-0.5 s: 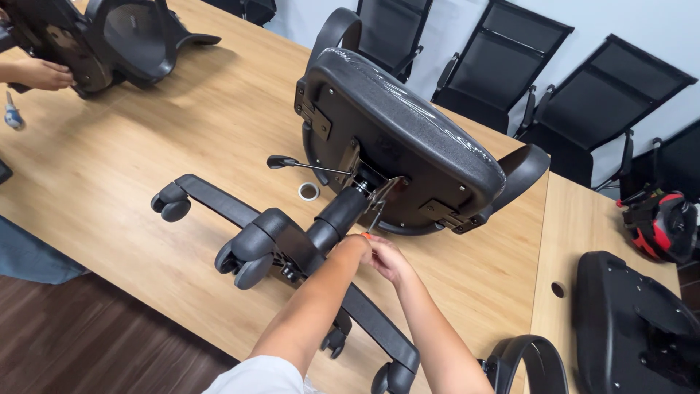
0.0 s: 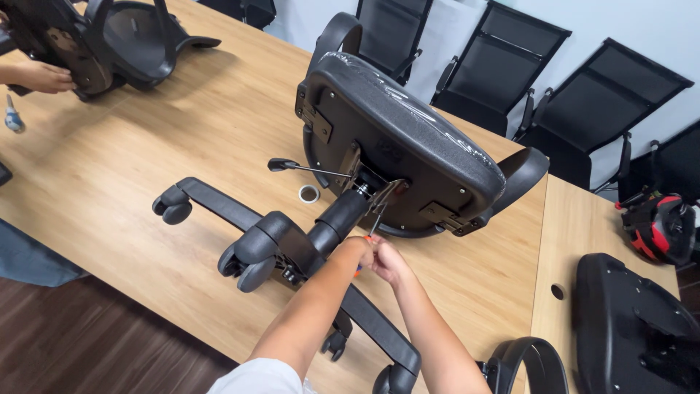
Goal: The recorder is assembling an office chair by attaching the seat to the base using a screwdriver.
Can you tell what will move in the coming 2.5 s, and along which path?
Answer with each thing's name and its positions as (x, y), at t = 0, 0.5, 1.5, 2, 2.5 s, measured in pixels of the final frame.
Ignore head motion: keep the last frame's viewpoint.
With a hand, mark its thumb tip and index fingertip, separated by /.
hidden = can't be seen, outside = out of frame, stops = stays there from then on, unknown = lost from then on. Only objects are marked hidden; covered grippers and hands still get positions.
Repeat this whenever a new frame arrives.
orange-handled screwdriver: (370, 238) (371, 238) (383, 286) (387, 296) (385, 292)
black office chair with wheeled base: (372, 184) (372, 184) (372, 184) (372, 184) (358, 168)
left hand: (285, 303)/(290, 293) (370, 265)/(369, 257) (367, 238)/(371, 231) (393, 201)/(391, 184) (351, 102)/(346, 84)
right hand: (367, 246)/(364, 236) (368, 244)/(365, 238) (381, 279)/(389, 278) (384, 273)/(390, 275) (382, 165)/(395, 179)

